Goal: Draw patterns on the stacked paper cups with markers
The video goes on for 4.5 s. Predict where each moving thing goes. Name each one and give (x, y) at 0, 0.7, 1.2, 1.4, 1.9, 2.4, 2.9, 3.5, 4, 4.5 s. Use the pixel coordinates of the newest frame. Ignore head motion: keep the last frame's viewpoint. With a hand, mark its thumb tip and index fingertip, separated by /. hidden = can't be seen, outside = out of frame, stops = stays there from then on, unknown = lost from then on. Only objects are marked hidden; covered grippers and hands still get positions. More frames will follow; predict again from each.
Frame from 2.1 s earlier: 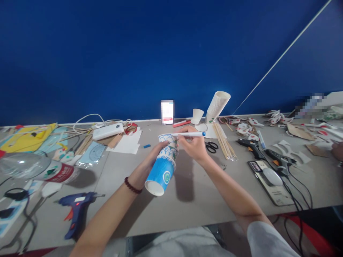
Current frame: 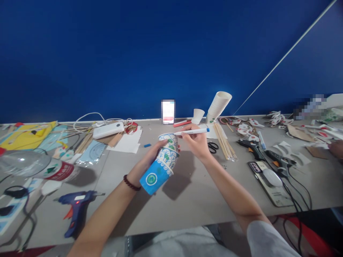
left hand: (168, 141)/(177, 144) (172, 140)/(176, 145) (175, 143)/(175, 143) (173, 143)/(177, 145) (169, 142)/(177, 145) (168, 140)/(176, 140) (171, 143)/(167, 130) (172, 141)/(171, 137) stops

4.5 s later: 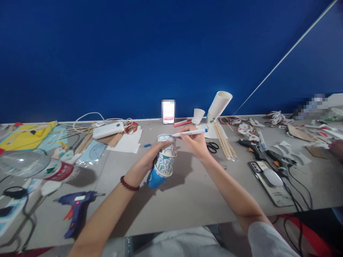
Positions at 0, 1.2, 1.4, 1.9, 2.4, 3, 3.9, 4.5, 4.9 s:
left hand: (171, 141)/(172, 138) (171, 141)/(173, 139) (171, 141)/(172, 140) (170, 141)/(173, 140) (170, 141)/(174, 142) stops

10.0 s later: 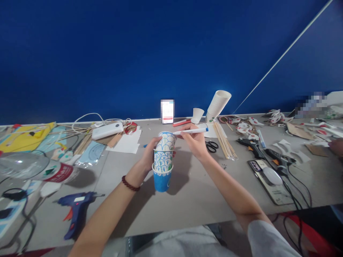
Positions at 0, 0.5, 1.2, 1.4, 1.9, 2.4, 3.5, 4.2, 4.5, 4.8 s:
stack of blue and white patterned paper cups: (163, 161) (163, 160) (171, 160) (171, 161) (171, 159) (170, 160) (163, 160) stops
white marker with blue end: (191, 131) (192, 131) (191, 131) (190, 132) (188, 133) stops
left hand: (162, 138)/(172, 144) (159, 134)/(170, 141) (166, 136)/(174, 142) (172, 142)/(174, 146) (169, 139)/(172, 141) (167, 141)/(168, 140) (169, 141)/(165, 136) stops
right hand: (180, 132)/(180, 132) (181, 131)/(180, 132) (180, 131)/(180, 132) (179, 131)/(179, 133) (178, 134)/(177, 133) (176, 135)/(175, 133) (176, 136)/(173, 134) stops

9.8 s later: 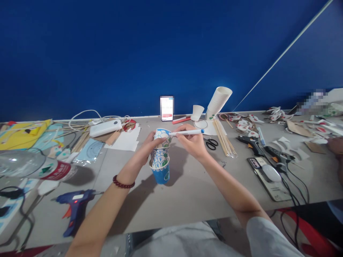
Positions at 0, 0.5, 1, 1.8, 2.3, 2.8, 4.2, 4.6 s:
stack of blue and white patterned paper cups: (161, 157) (161, 157) (160, 157) (160, 157) (161, 158) (161, 157) (168, 161) (167, 160)
left hand: (166, 137)/(163, 133) (166, 137)/(163, 133) (166, 136)/(163, 132) (166, 136)/(163, 133) (166, 137)/(165, 134) (166, 136)/(164, 134) (171, 141)/(170, 136) (167, 138)/(167, 135)

